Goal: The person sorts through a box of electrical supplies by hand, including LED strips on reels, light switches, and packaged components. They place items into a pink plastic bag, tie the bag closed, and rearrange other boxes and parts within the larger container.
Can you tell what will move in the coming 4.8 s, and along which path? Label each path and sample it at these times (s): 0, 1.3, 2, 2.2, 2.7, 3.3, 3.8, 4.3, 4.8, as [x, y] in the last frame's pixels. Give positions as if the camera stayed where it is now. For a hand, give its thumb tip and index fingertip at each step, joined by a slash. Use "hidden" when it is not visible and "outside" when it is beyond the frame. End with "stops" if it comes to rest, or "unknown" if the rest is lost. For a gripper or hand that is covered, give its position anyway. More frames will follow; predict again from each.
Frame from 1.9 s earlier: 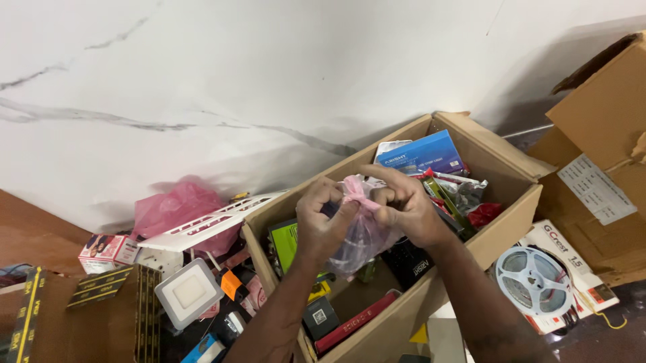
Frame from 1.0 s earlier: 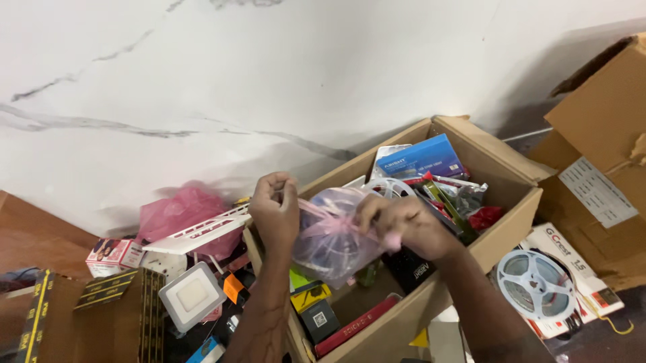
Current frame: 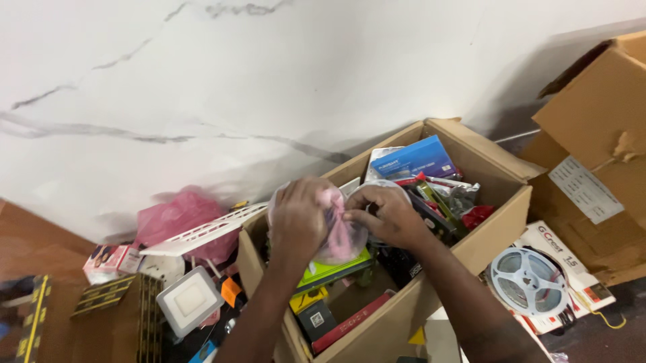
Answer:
pale pink translucent plastic bag: [335, 227] [328, 225] [330, 225] [328, 229] [334, 247] [322, 243] [335, 263] [337, 272] [344, 238]
white LED strip reel: [384, 192] [384, 192] [384, 192] [384, 192] [375, 197] [351, 315] [371, 257] [354, 248] [326, 233]
left hand: [328, 201]/[325, 188] [327, 201]/[317, 196] [274, 195]/[249, 187] [281, 199]/[272, 200] [275, 240]/[302, 222] [296, 240]/[322, 233] [300, 214]/[321, 216] [351, 243]/[375, 211] [306, 189]/[315, 143]
right hand: [347, 218]/[350, 208] [356, 206]/[359, 200] [371, 198]/[377, 180] [398, 201]/[392, 179] [386, 204]/[402, 186] [355, 286]/[323, 262] [381, 238]/[361, 219] [346, 219]/[352, 199] [378, 246]/[377, 220]

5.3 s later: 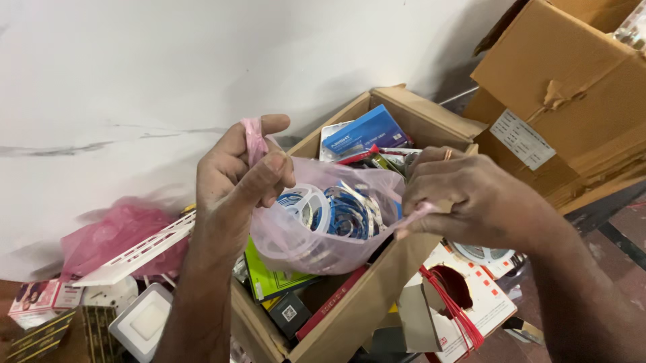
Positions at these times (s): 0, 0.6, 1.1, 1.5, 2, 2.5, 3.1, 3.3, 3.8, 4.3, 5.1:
pale pink translucent plastic bag: [325, 224] [336, 217] [331, 227] [329, 236] [339, 218] [321, 235] [317, 237] [314, 238] [314, 240] [301, 245] [307, 253]
white LED strip reel: [295, 220] [306, 212] [303, 212] [297, 229] [300, 229] [302, 230] [301, 234] [289, 235] hidden hidden hidden
left hand: [274, 156]/[283, 125] [293, 159]/[309, 144] [295, 191]/[313, 178] [287, 208]/[309, 193] [297, 255]/[323, 196] [249, 199]/[267, 209] [268, 275]/[259, 280] [273, 241]/[265, 255] [335, 218]/[328, 236] [316, 219]/[324, 214] [312, 214]/[313, 224]
right hand: [401, 230]/[400, 218] [459, 195]/[468, 188] [450, 278]/[440, 271] [424, 297]/[419, 261] [316, 232]/[307, 205] [428, 270]/[449, 240] [385, 276]/[391, 290] [428, 238]/[420, 237] [353, 190]/[353, 185] [330, 185]/[326, 186] [325, 226]/[327, 204]

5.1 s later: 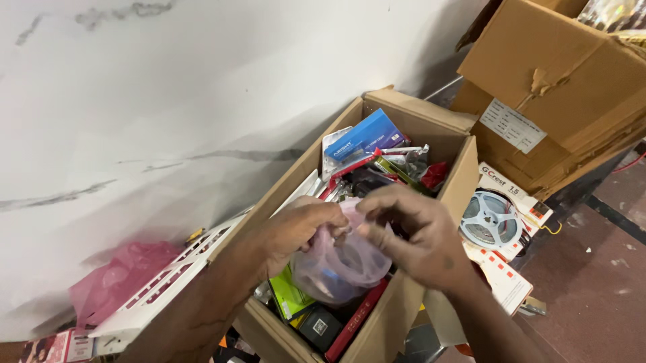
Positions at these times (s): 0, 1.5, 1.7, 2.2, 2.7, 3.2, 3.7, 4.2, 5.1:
pale pink translucent plastic bag: [341, 260] [338, 261] [346, 243] [540, 151] [501, 165] [477, 157] stops
lime green product box: [291, 294] [291, 294] [291, 294] [316, 260] [314, 261] [283, 188] [294, 206] [323, 225] [323, 225]
black Arisht packets: [368, 182] [368, 182] [368, 182] [368, 182] [368, 182] [357, 187] [334, 89] [271, 176] [266, 195]
blue flat packet: [364, 137] [364, 137] [364, 137] [364, 137] [364, 137] [364, 137] [364, 137] [341, 133] [299, 188]
left hand: [340, 221]/[341, 231] [338, 247]/[331, 239] [324, 230]/[326, 207] [313, 248]/[305, 213] [317, 262]/[298, 218] [283, 200]/[252, 189] [289, 207]/[262, 190] [249, 188]/[260, 177] [239, 206]/[257, 186]
right hand: [362, 231]/[359, 209] [342, 252]/[337, 234] [370, 218]/[367, 209] [600, 125]/[606, 134] [436, 144]/[442, 137] [362, 211]/[369, 177] [395, 89]/[400, 81] [328, 136]/[326, 116] [337, 184]/[304, 203]

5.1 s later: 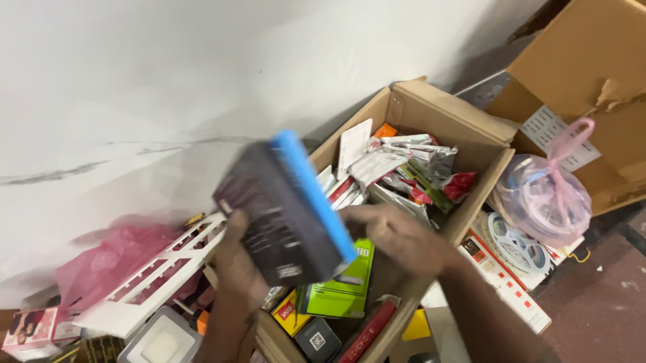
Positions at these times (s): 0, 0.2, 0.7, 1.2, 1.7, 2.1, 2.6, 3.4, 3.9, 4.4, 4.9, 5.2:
black Arisht packets: [273, 217] [192, 283] [169, 343] [213, 323] [201, 339] [189, 354] [189, 354] [189, 354] [189, 354] [189, 354] [189, 354] hidden
blue flat packet: [315, 197] [233, 265] [240, 300] [249, 341] hidden hidden hidden hidden hidden [236, 350] hidden hidden
white square cover plate: [396, 201] [391, 199] [382, 197] [390, 164] [323, 221] [356, 189] [374, 246] [374, 246] [374, 246] [374, 246] [367, 246] [347, 206]
square LED panel light: hidden hidden hidden [408, 210] [350, 270] [376, 235] [366, 169] [80, 327] [167, 286] [167, 335] stops
white slotted switch frame: [156, 274] [123, 302] [154, 272] stops
left hand: [238, 214]/[265, 188] [213, 232]/[239, 208] [192, 270]/[193, 247] [209, 278]/[167, 241] [313, 220]/[264, 163] [360, 211]/[329, 158] [349, 226]/[316, 165] [205, 312]/[186, 263] [203, 341]/[161, 305] [129, 322]/[56, 313] [336, 268]/[304, 235] [342, 237]/[327, 214]
right hand: [370, 227]/[319, 228] [374, 194]/[381, 177] [389, 216]/[399, 197] [415, 164]/[406, 166] [342, 214]/[341, 214] [385, 178]/[375, 188] [396, 170]/[375, 154] [220, 359]/[216, 343] [161, 309]/[146, 312] [353, 221]/[349, 192] [374, 250]/[356, 214] [361, 198]/[350, 192]

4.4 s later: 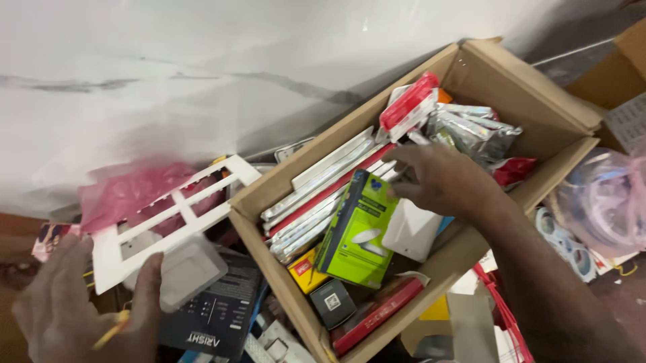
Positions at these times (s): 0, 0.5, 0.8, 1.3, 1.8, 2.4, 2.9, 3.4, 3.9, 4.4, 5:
white square cover plate: [412, 230] [403, 222] [393, 175] [325, 70] [377, 88] [383, 89] [433, 48] [446, 82] [453, 124] [447, 116] [445, 100]
white square cover plate: [398, 96] [398, 96] [398, 96] [415, 137] [430, 173] [425, 106] [442, 48] [450, 85] [456, 125] [450, 118] [453, 102]
red and white packet: [409, 106] [409, 106] [409, 106] [405, 128] hidden hidden [459, 174] hidden hidden hidden [452, 208]
silver foil packet: hidden hidden hidden hidden hidden [445, 125] [445, 125] [450, 191] [448, 187] [464, 172] [464, 172]
left hand: [159, 260]/[91, 241] [368, 240]/[337, 200] [381, 208]/[365, 182] [320, 75]/[319, 76] [368, 85]/[373, 93] [371, 88]/[387, 87] [404, 90]/[389, 70] [453, 213]/[457, 168] [449, 195]/[456, 183] [433, 176]/[424, 154] [465, 197]/[443, 162]
right hand: [393, 193]/[392, 162] [409, 227]/[394, 186] [409, 169]/[396, 161] [419, 117]/[429, 115] [415, 172]/[423, 135] [458, 82]/[450, 73] [441, 80]/[444, 66] [466, 86]/[458, 75] [470, 129]/[469, 115] [463, 120]/[458, 106] [475, 149]/[456, 130]

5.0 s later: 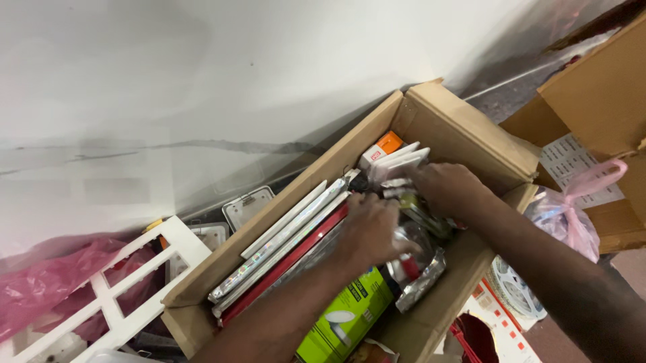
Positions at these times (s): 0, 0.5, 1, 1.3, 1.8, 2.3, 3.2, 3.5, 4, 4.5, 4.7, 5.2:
lime green product box: [345, 318] [345, 318] [345, 318] [345, 318] [345, 318] [345, 318] [345, 318] [345, 318] [345, 318] [376, 320] [381, 318] [272, 218]
slim green LED driver box: [422, 214] [425, 196] [429, 178] [460, 152] [469, 146] [498, 138] [525, 130] [540, 131] [477, 159] [443, 172] [441, 177] [395, 235]
red and white packet: [406, 267] [385, 246] [398, 222] [384, 215] hidden hidden hidden hidden hidden hidden hidden hidden
silver foil packet: [422, 280] [422, 280] [422, 280] [428, 265] [426, 188] [428, 172] [445, 164] stops
crinkled red and white pouch: [467, 212] [467, 212] [467, 212] [467, 212] [467, 212] [467, 212] [480, 192] [428, 203] [408, 262] stops
left hand: [418, 254]/[394, 213] [404, 227]/[392, 189] [397, 210]/[380, 191] [412, 309]/[393, 259] [417, 205]/[380, 195] [421, 204]/[421, 200] [483, 197]/[468, 178] [426, 209]/[429, 191] [417, 194]/[430, 179] [354, 344]/[324, 274] [349, 350]/[333, 286] [266, 235]/[227, 191]
right hand: [425, 194]/[405, 174] [411, 160]/[399, 136] [417, 183]/[427, 160] [454, 131]/[476, 98] [451, 130]/[492, 80] [487, 118]/[539, 78] [517, 113]/[561, 91] [532, 112]/[582, 90] [465, 134]/[470, 105] [423, 146]/[430, 123] [421, 150]/[429, 129] [376, 207]/[372, 209]

